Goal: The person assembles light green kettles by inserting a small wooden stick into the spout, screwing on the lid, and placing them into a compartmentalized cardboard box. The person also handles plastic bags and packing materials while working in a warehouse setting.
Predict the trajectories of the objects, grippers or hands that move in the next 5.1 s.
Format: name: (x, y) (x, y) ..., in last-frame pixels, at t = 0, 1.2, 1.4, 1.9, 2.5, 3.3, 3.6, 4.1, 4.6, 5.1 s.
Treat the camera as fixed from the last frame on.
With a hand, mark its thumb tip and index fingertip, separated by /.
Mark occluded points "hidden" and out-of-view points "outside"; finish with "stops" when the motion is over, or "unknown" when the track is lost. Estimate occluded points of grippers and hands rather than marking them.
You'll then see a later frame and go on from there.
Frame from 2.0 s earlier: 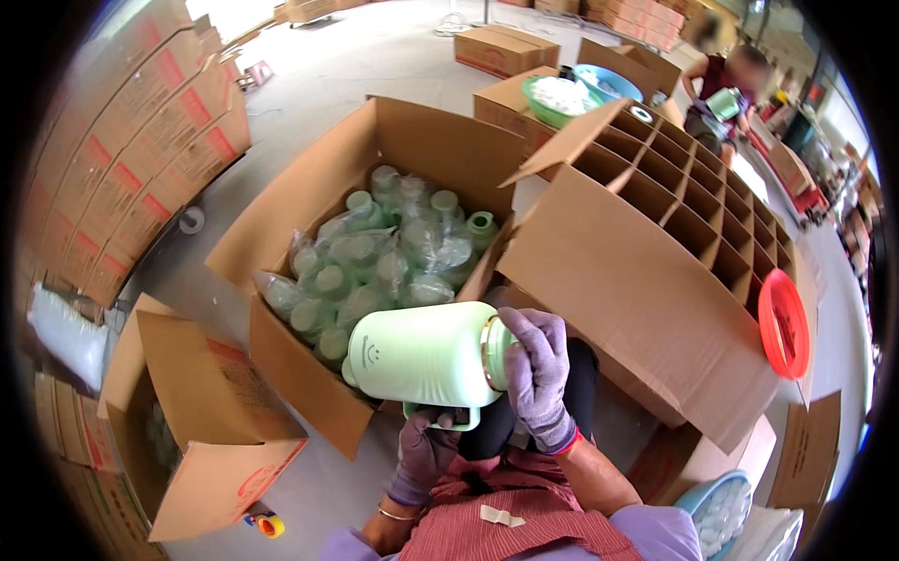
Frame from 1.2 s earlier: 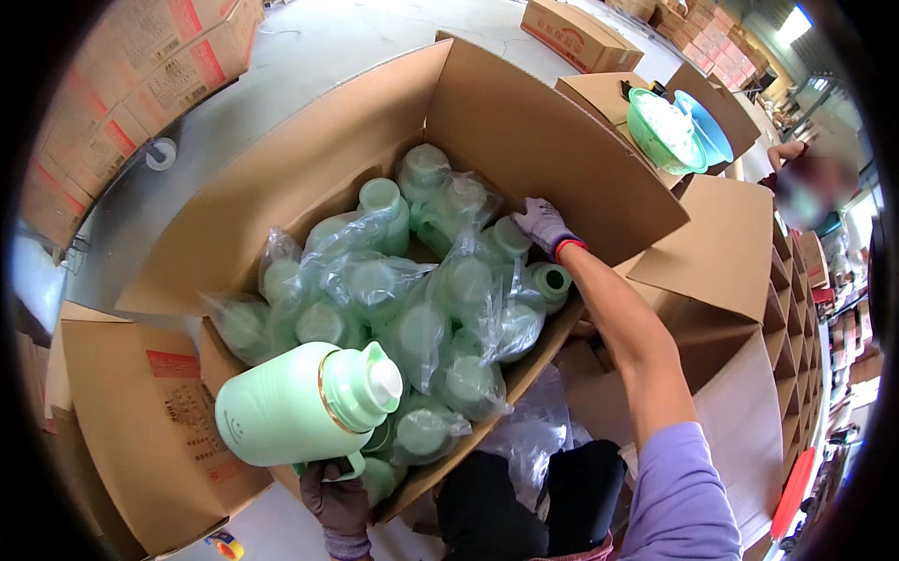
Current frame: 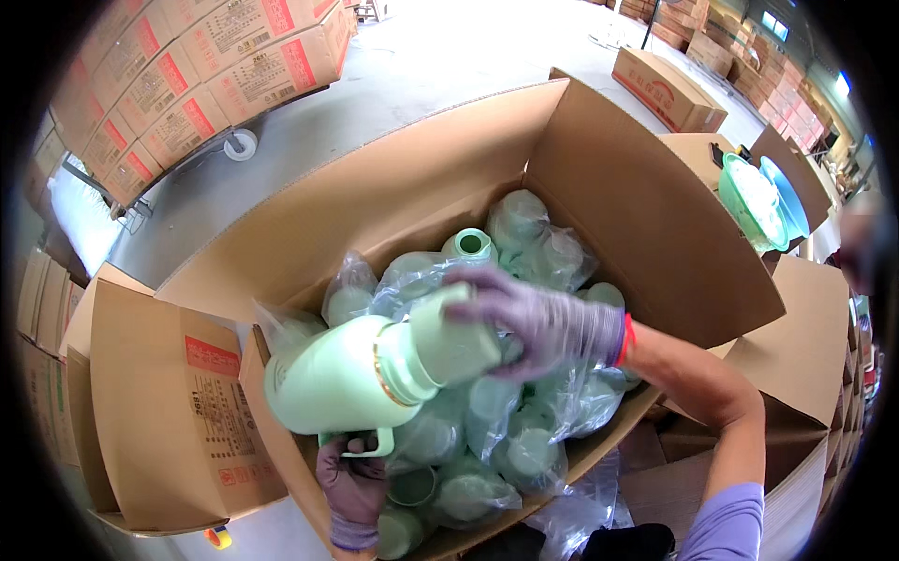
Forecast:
light green kettle with smiley print: (351, 376) (427, 400) (394, 398) (413, 365) (486, 309) (560, 297) (567, 316) (583, 342) (617, 367) (577, 379)
light green cup lid: (454, 337) (511, 466) (498, 444) (523, 359) hidden hidden hidden (655, 410) (631, 468) (558, 473)
clear plastic bag: (553, 261) (517, 198) (511, 210) (517, 240) (565, 239) (630, 334) (634, 364) (655, 404) (640, 421) (576, 428)
left hand: (336, 438)/(342, 424) (380, 435)/(390, 445) (361, 443)/(374, 448) (403, 433)/(409, 422) (514, 359)/(507, 341) (562, 361)/(552, 336) (540, 361)/(552, 352) (539, 342)/(565, 341) (568, 375)/(576, 345) (541, 366)/(543, 334)
right hand: (488, 369)/(443, 311) (562, 138)/(560, 129) (505, 309)/(501, 277) (516, 241)/(529, 249) (565, 292)/(556, 240) (579, 248)/(559, 224) (593, 305)/(563, 212) (619, 394)/(580, 351) (569, 309)/(580, 292) (582, 327)/(563, 254)

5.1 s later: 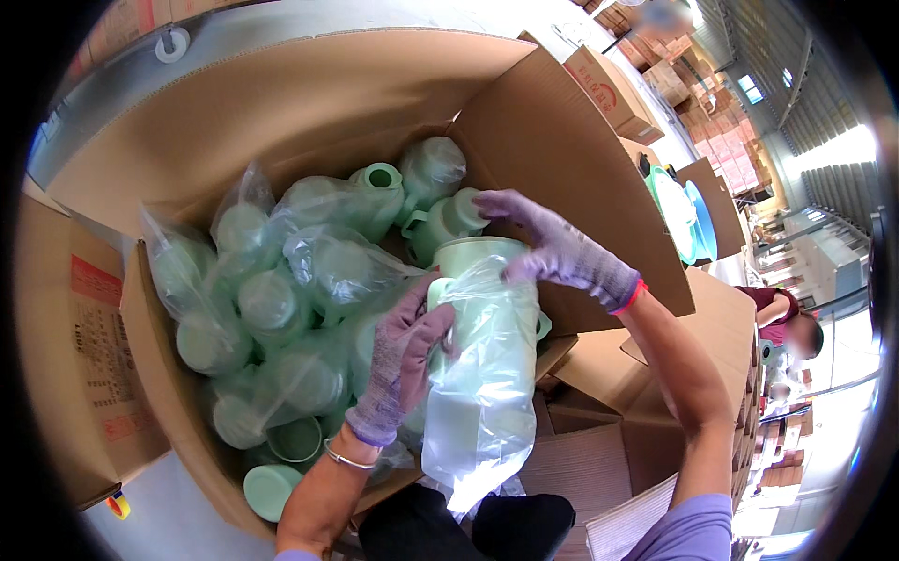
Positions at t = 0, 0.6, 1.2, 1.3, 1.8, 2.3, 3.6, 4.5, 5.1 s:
light green kettle with smiley print: (482, 334) (447, 294) (393, 276) (392, 272) (393, 244) (401, 241) hidden hidden hidden
light green cup lid: (471, 432) (430, 380) (354, 319) (363, 324) (398, 218) (407, 229) hidden hidden hidden
clear plastic bag: (480, 386) (441, 330) (378, 296) (382, 291) (391, 234) (400, 239) hidden hidden hidden
left hand: (448, 313)/(447, 281) (444, 259)/(434, 234) (326, 330)/(335, 265) (348, 330)/(349, 253) (377, 260)/(359, 232) (392, 184)/(366, 178) unknown
right hand: (495, 279)/(483, 202) (473, 206)/(473, 210) (436, 242)/(431, 247) (439, 248)/(430, 257) (409, 283)/(413, 275) (404, 279)/(405, 247) outside unknown

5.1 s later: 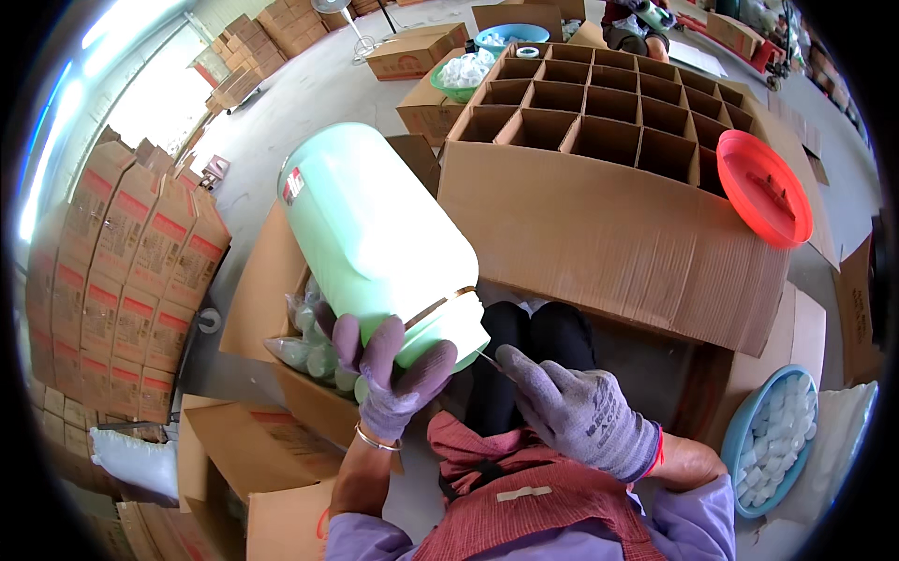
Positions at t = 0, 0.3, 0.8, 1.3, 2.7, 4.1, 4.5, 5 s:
light green kettle shell with gold ring: (379, 238) (381, 242) (386, 255) (389, 260) (417, 276) (524, 403) (524, 400) (532, 398)
small knife with wooden handle: (503, 370) (483, 371) (468, 400) (467, 409) (493, 367) (762, 197) stops
round green base cap with black plug: hidden hidden hidden hidden hidden (512, 369) (511, 369) (482, 278)
left hand: (446, 345)/(444, 347) (448, 343)/(406, 349) (445, 348)/(399, 357) (458, 348)/(395, 355) (470, 339)/(401, 298) (462, 355)/(483, 349) (473, 388)/(481, 349) (498, 361)/(509, 324)
right hand: (527, 398)/(506, 348) (513, 401)/(496, 352) (489, 418)/(461, 386) (472, 411)/(451, 413) (508, 391)/(499, 363) (555, 382)/(551, 363) (542, 384)/(544, 337) (489, 311)/(468, 287)

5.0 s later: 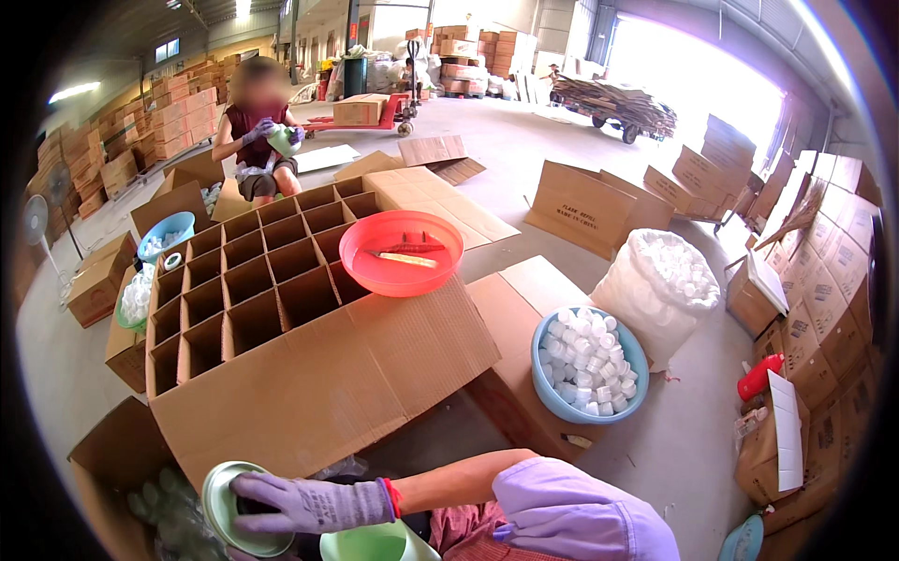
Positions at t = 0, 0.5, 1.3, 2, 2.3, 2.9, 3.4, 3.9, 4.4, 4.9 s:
light green kettle shell with gold ring: (377, 547) (390, 547) (373, 532) (373, 532) (373, 532) outside outside outside (310, 546) (382, 541)
round green base cap with black plug: (246, 509) (226, 339) (275, 278) (275, 278) (275, 278) (275, 278) (275, 278) (275, 278) (275, 278) (287, 271)
silver glass vacuum liner: (173, 261) (173, 261) (173, 265) (135, 379) (220, 485) outside outside (319, 559) (342, 542) (359, 528)
left hand: (318, 551)/(296, 523) (320, 528)/(312, 504) (304, 517)/(290, 493) (154, 473)/(166, 438) (191, 513)/(197, 480) outside/(262, 560) outside outside/(327, 542) outside/(262, 547) (358, 525)/(344, 531)
right hand: (274, 525)/(245, 522) (234, 344)/(239, 319) (166, 265)/(167, 254) (150, 377)/(120, 329) (252, 518)/(210, 468) (427, 552)/(395, 530) outside/(293, 558) outside/(273, 545) (393, 550)/(356, 503) (289, 273)/(263, 265)

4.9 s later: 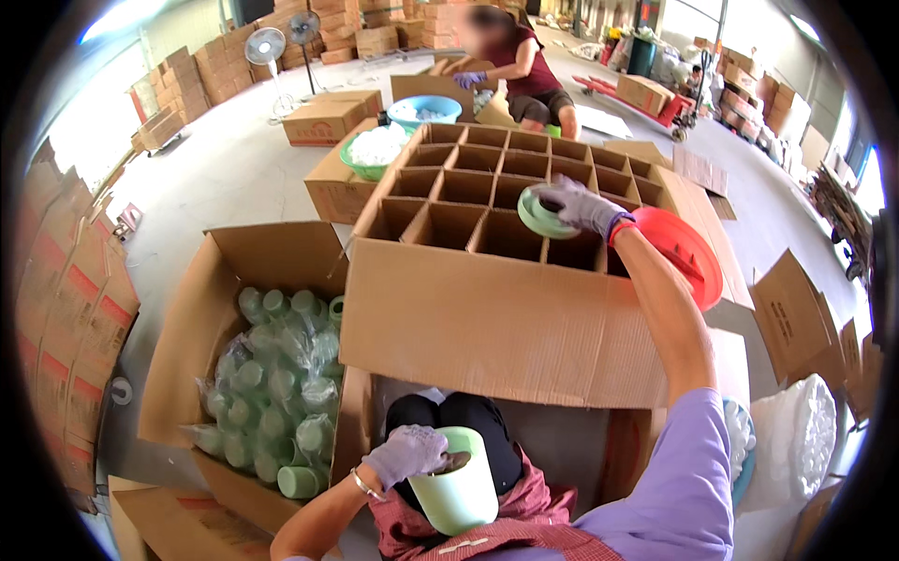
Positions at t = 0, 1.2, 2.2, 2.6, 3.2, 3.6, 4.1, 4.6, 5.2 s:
light green kettle shell with gold ring: (454, 481) (443, 490) (443, 490) (443, 490) (443, 490) (449, 505) (483, 505) (483, 507) (474, 494)
round green base cap with black plug: (551, 210) (426, 371) (404, 368) (398, 385) (429, 448) (445, 473) (534, 480) (535, 479) (532, 469)
silver glass vacuum liner: (452, 461) (435, 472) (435, 472) (435, 472) hidden hidden hidden hidden hidden
left hand: (452, 457)/(432, 453) (380, 373)/(423, 343) (410, 403)/(414, 360) (412, 409)/(393, 371) (430, 483)/(432, 441) (448, 499)/(448, 464) (449, 483)/(454, 478) (459, 490)/(469, 490) (447, 474)/(453, 467)
right hand: (549, 213)/(528, 192) (443, 399)/(429, 335) (408, 379)/(417, 336) (405, 416)/(413, 349) (471, 407)/(464, 401) (430, 456)/(416, 439) (520, 473)/(499, 451) (522, 465)/(512, 444) (514, 464)/(502, 437)

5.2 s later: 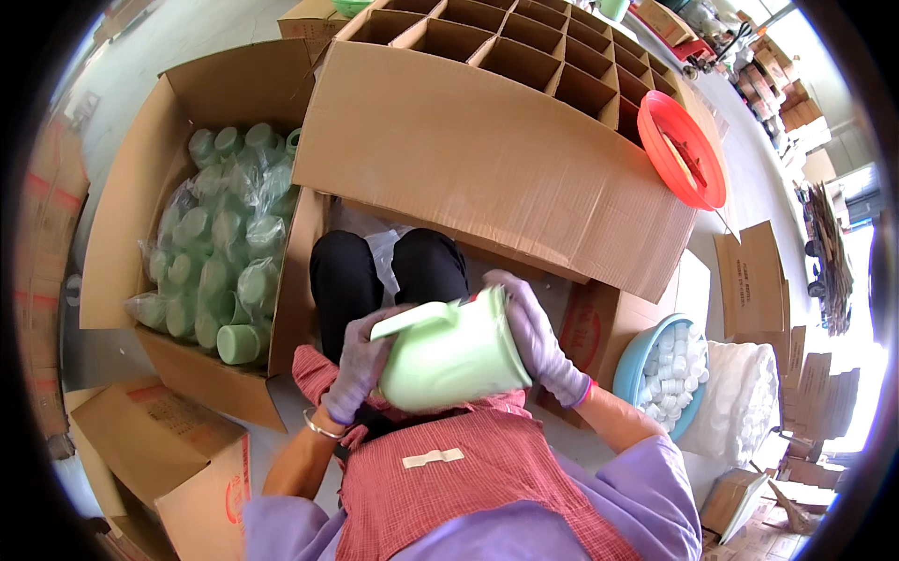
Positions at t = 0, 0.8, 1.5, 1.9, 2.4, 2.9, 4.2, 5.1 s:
light green kettle shell with gold ring: (447, 355) (471, 313) (494, 309) (442, 254) (462, 299) (429, 340) (397, 342) (349, 396)
round green base cap with black plug: (514, 337) (543, 316) (543, 306) (471, 229) (482, 269) (444, 298) (409, 301) (291, 364)
red two-pronged wrench: (691, 160) (691, 160) (691, 160) (688, 155) (665, 164) (523, 249) (548, 314) hidden
red plastic basin: (681, 150) (681, 150) (681, 150) (681, 150) (671, 156) (548, 308) (548, 308) hidden
left hand: (414, 326)/(422, 318) (443, 299)/(457, 283) (432, 272)/(435, 267) (340, 236)/(351, 228) (395, 257)/(419, 272) (407, 348)/(415, 307) (329, 337)/(333, 321) (311, 405)/(302, 383)
right hand: (496, 325)/(486, 290) (536, 273)/(514, 258) (539, 297)/(532, 243) (673, 151)/(678, 144) (661, 160)/(659, 155) (536, 291)/(534, 282) (536, 303)/(528, 308) (490, 352)/(495, 341)

